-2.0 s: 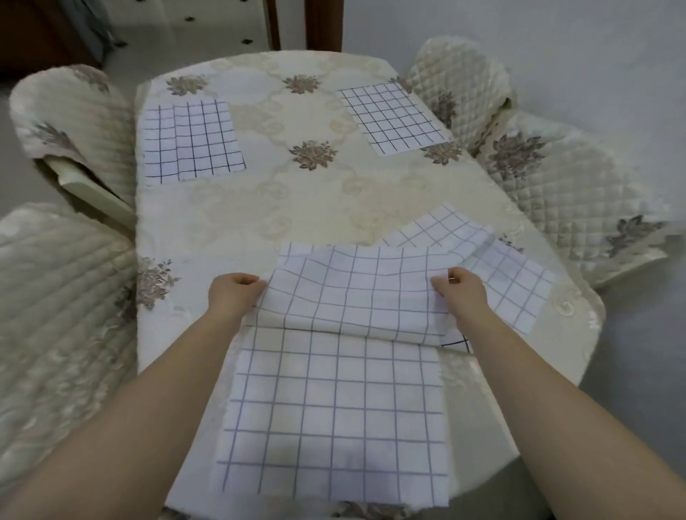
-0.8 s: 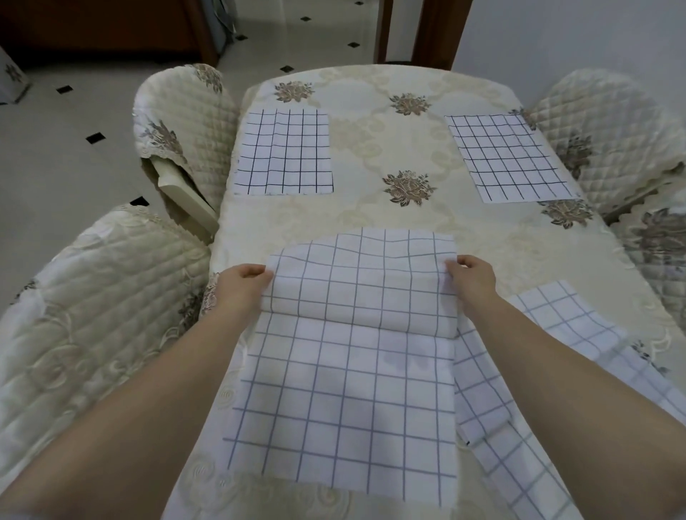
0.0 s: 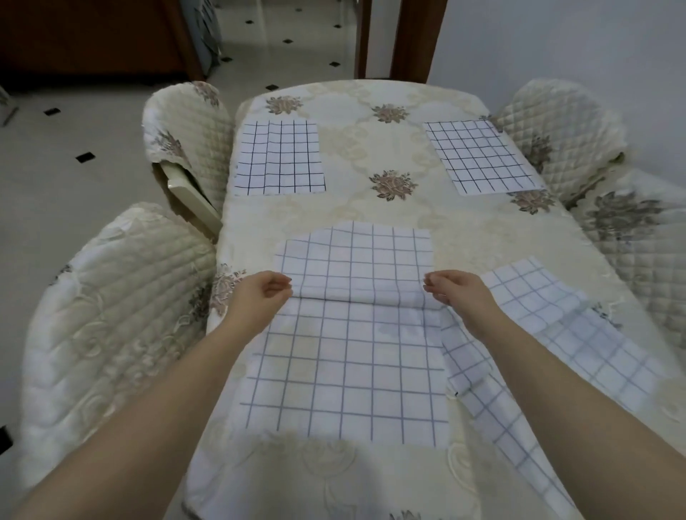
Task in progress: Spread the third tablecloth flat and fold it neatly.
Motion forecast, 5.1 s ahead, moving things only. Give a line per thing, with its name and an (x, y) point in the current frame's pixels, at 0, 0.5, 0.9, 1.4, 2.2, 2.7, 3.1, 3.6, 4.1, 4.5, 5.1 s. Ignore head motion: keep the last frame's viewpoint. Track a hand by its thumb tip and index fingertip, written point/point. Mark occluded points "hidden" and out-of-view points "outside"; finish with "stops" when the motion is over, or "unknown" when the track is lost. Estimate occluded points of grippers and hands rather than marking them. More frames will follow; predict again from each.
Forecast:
white grid-patterned cloth: (349, 327) (348, 326) (346, 330) (348, 343) (352, 422) (351, 400) (353, 364) (352, 349) stops
left hand: (290, 290)/(290, 282) (321, 436)/(325, 377) (293, 426)/(318, 384) (273, 437)/(275, 443) outside (264, 379)/(265, 377) (276, 321)/(276, 324) (286, 293)/(280, 302) (278, 288)/(275, 287) (257, 307)/(255, 303) (349, 392)/(342, 354)
right hand: (430, 277)/(424, 278) (386, 447)/(384, 387) (410, 479)/(392, 428) (419, 449)/(417, 452) outside (444, 404)/(446, 405) (427, 328)/(438, 340) (420, 303)/(434, 313) (422, 298)/(428, 297) (433, 300)/(439, 293) (353, 385)/(365, 350)

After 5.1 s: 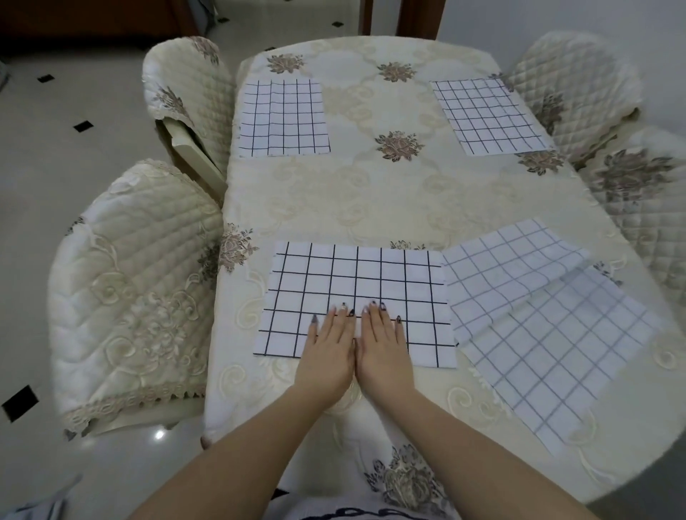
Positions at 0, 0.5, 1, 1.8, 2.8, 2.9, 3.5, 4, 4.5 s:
white grid-patterned cloth: (357, 302) (357, 302) (357, 302) (357, 302) (357, 302) (357, 302) (352, 305) (340, 315) (326, 330)
left hand: (355, 340)/(348, 308) (319, 342)/(285, 314) (349, 283)/(349, 251) (305, 281)/(290, 258) (381, 368)/(396, 365) (395, 374)/(408, 370) (379, 359)/(389, 358) (342, 367)/(348, 361) (279, 369)/(289, 364)
right hand: (359, 335)/(370, 304) (409, 338)/(434, 310) (358, 288)/(366, 253) (394, 281)/(420, 255) (466, 348)/(465, 353) (456, 351)/(461, 355) (437, 380)/(435, 380) (431, 355)/(417, 362) (411, 331)/(407, 341)

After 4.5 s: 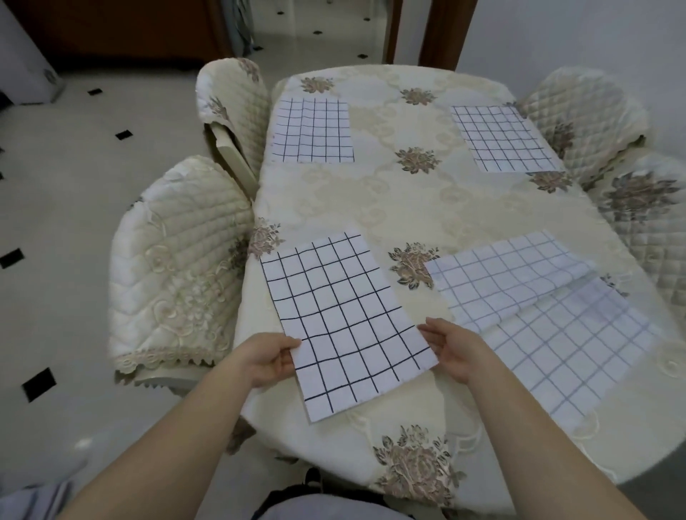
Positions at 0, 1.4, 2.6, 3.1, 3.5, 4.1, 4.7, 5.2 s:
white grid-patterned cloth: (343, 319) (318, 270) (315, 270) (316, 279) stops
left hand: (299, 346)/(308, 343) (265, 272)/(266, 276) (257, 276)/(255, 276) (260, 285)/(253, 285) (261, 289)/(254, 290) (304, 249)/(290, 216) (310, 263)/(296, 220) (293, 285)/(287, 259)
right hand: (423, 321)/(420, 329) (361, 283)/(364, 286) (364, 279)/(374, 283) (366, 296)/(371, 295) (367, 293)/(373, 291) (321, 238)/(323, 219) (318, 248)/(332, 217) (315, 315)/(321, 291)

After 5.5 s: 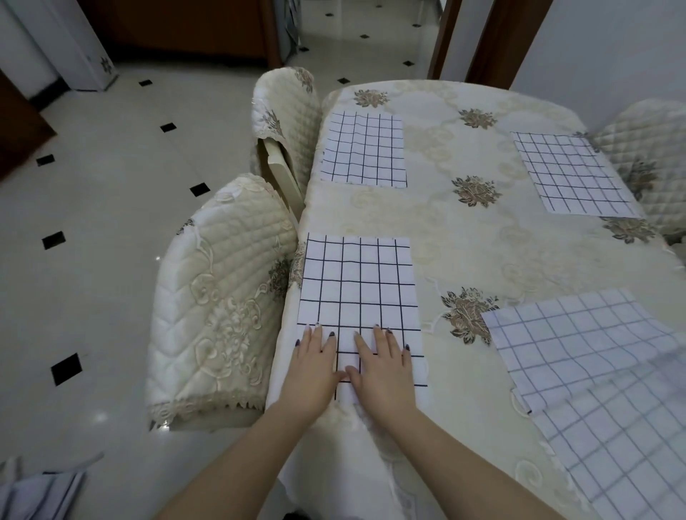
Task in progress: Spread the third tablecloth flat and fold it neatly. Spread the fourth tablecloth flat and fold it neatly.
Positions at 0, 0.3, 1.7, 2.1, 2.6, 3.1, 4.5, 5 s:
white grid-patterned cloth: (602, 386) (602, 386) (602, 386) (602, 386) (602, 386) (602, 386) (604, 394) (590, 378)
left hand: (346, 363)/(332, 327) (338, 363)/(328, 326) (482, 377)/(485, 371) (643, 506)/(648, 503) outside outside (576, 355)/(543, 333) (552, 323)/(521, 303)
right hand: (350, 359)/(359, 326) (365, 368)/(379, 332) (552, 403)/(559, 390) outside outside outside (607, 342)/(588, 315) (582, 306)/(561, 284)

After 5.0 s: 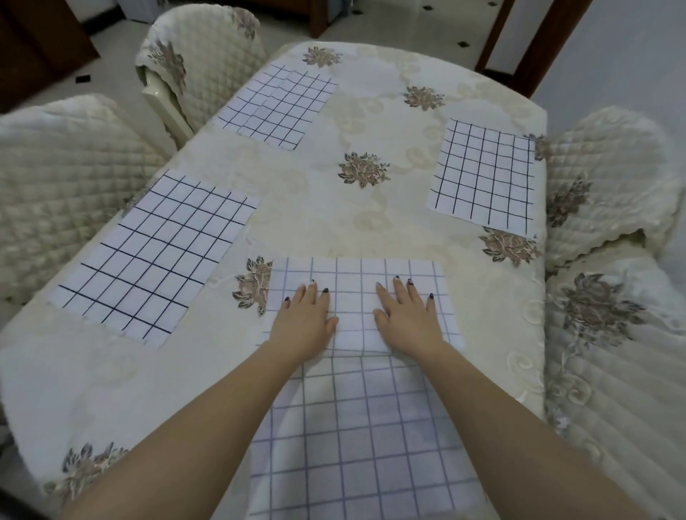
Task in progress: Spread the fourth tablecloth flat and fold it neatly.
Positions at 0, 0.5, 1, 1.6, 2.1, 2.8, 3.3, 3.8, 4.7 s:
white grid-patterned cloth: (361, 381) (359, 343) (361, 344) (361, 344) (361, 344) (359, 346) (357, 329) (365, 348) (377, 382)
left hand: (334, 313)/(324, 286) (334, 274)/(325, 249) (339, 280)/(329, 254) (362, 404)/(349, 350) (345, 498)/(356, 426) outside/(311, 492) (251, 421)/(259, 427) (231, 395)/(238, 388) (259, 360)/(255, 362)
right hand: (379, 306)/(380, 280) (375, 267)/(378, 245) (380, 272)/(385, 246) (365, 402)/(374, 351) (356, 498)/(356, 423) (400, 483)/(382, 464) (462, 440)/(458, 444) (507, 411)/(510, 421) (500, 387)/(507, 405)

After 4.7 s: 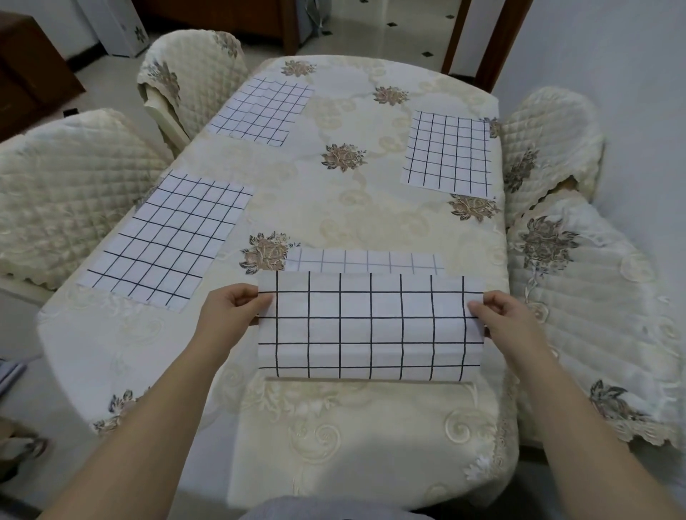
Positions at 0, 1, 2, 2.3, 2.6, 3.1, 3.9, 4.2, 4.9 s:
white grid-patterned cloth: (370, 319) (367, 310) stops
left hand: (269, 296)/(266, 300) (289, 258)/(289, 262) (359, 338)/(365, 323) (346, 345)/(350, 322) (313, 341)/(319, 307) (352, 316)/(353, 283) (305, 312)/(291, 287) (262, 304)/(261, 295) (295, 348)/(292, 349)
right hand: (467, 300)/(474, 314) (442, 269)/(445, 274) (363, 338)/(360, 330) (375, 344)/(385, 330) (422, 338)/(432, 332) (370, 313)/(374, 281) (407, 319)/(431, 298) (407, 322)/(399, 314) (331, 362)/(319, 373)

